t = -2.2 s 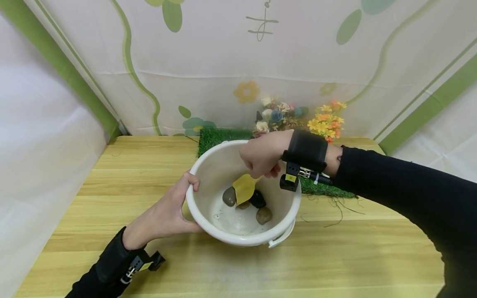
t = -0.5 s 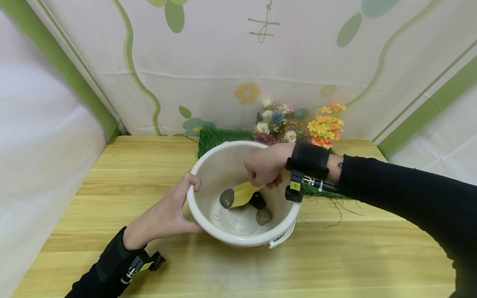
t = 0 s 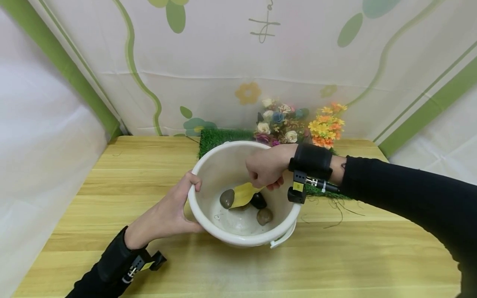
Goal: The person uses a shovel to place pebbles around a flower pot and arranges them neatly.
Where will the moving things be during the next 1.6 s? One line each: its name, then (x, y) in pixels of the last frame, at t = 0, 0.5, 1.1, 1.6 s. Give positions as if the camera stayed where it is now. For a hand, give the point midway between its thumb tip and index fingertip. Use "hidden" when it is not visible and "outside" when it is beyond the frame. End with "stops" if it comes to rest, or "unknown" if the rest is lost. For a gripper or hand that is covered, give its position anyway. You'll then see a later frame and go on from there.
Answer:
yellow plastic shovel: (249, 190) (242, 199) (238, 201) hidden
gray-brown oval pebble: (227, 198) (221, 206) (220, 208) hidden
right hand: (263, 185) (257, 195) (250, 199) unknown

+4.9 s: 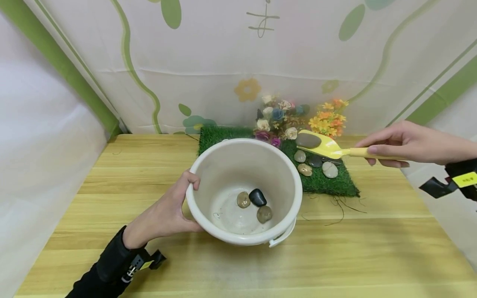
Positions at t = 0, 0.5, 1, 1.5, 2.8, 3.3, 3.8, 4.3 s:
yellow plastic shovel: (339, 151) (355, 161) (351, 175) (351, 178) (362, 179) (368, 172) (338, 175) hidden
gray-brown oval pebble: (308, 141) (328, 149) (327, 166) (326, 172) (321, 175) stops
right hand: (368, 149) (381, 162) (374, 177) (371, 179) (378, 180) (388, 172) (356, 180) unknown

